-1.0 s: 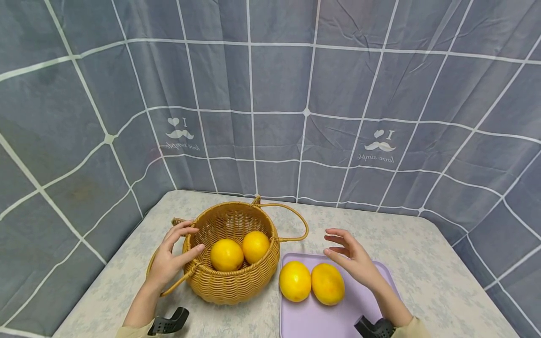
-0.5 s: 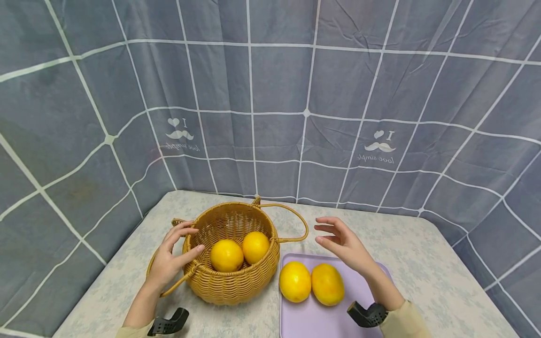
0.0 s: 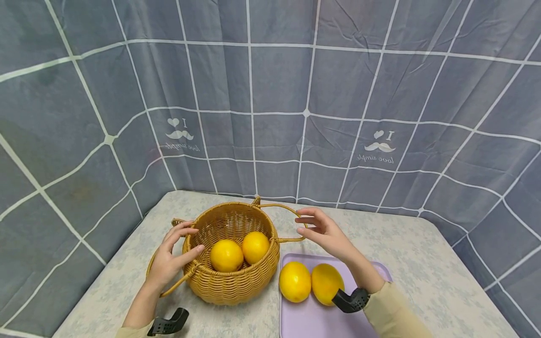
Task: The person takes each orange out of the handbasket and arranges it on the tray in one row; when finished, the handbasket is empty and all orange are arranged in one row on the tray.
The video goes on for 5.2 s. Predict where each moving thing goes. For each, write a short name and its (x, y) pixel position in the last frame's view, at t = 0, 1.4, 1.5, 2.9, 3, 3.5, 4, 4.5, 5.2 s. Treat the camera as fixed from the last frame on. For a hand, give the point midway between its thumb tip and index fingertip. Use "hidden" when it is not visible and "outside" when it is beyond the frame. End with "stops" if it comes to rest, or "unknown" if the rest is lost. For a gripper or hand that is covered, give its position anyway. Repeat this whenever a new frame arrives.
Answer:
right hand: (295, 223) (253, 205) (251, 205) (210, 223) (208, 227) (209, 244) (213, 251) (217, 255) (220, 258)

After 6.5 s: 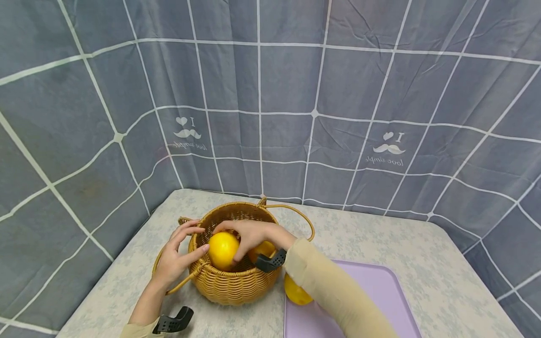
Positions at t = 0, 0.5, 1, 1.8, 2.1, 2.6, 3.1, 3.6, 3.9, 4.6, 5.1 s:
orange: (225, 251) (228, 246) (240, 241) (272, 237) (281, 239) (305, 246) (328, 255) (344, 266) (353, 270) (365, 278) (369, 285)
right hand: (220, 249) (224, 245) (237, 239) (271, 235) (282, 238) (305, 245) (329, 254) (346, 264) (354, 268) (365, 276) (369, 282)

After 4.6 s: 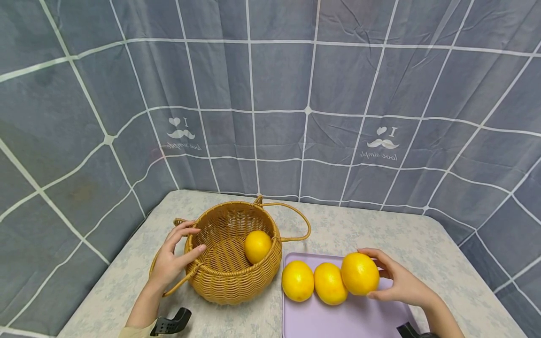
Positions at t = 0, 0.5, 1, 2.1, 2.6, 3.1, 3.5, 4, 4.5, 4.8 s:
orange: (360, 273) (365, 280) (366, 286) stops
right hand: (360, 271) (365, 278) (366, 283) (363, 283) (362, 283) (360, 282) (360, 281) (360, 269) (354, 249) (341, 235)

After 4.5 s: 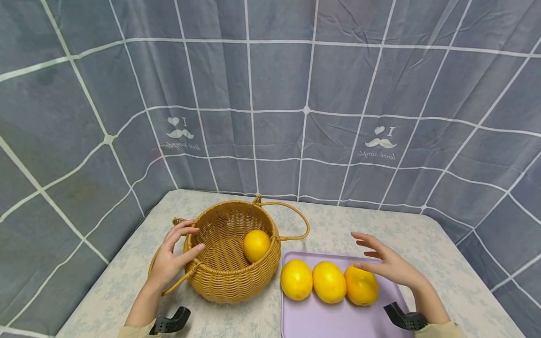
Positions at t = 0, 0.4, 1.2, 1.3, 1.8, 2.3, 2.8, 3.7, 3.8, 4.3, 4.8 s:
orange: (257, 245) (257, 245) (257, 245) (257, 245) (257, 245) (257, 245) (257, 245) (257, 245) (257, 245) (254, 250) (251, 256)
right hand: (352, 248) (339, 234) (291, 211) (286, 210) (268, 208) (248, 206) (236, 215) (228, 240) (229, 242) (233, 246) (238, 247)

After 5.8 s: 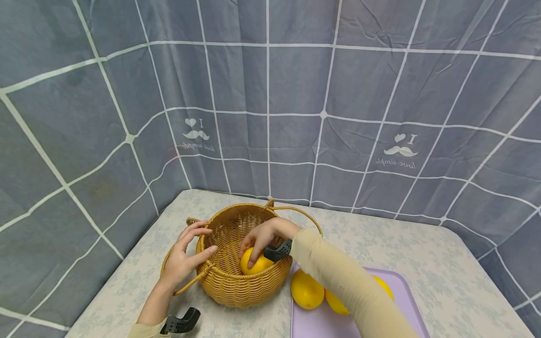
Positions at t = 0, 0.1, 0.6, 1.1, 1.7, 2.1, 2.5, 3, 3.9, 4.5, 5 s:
orange: (256, 263) (257, 263) (246, 255) (245, 237) (271, 231) (295, 233) (318, 242) (343, 255) (378, 269) (394, 279) (406, 286)
right hand: (241, 264) (241, 263) (231, 249) (234, 229) (262, 220) (287, 223) (313, 232) (339, 244) (376, 255) (393, 265) (405, 271)

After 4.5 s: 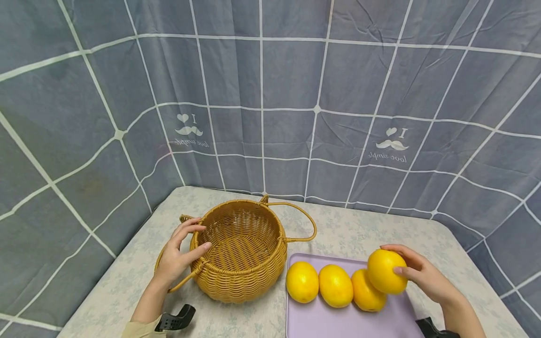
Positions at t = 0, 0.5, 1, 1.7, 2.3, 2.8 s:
orange: (387, 271) (399, 278) (405, 285) (406, 292) stops
right hand: (386, 257) (397, 263) (403, 269) (402, 277) (399, 280) (396, 279)

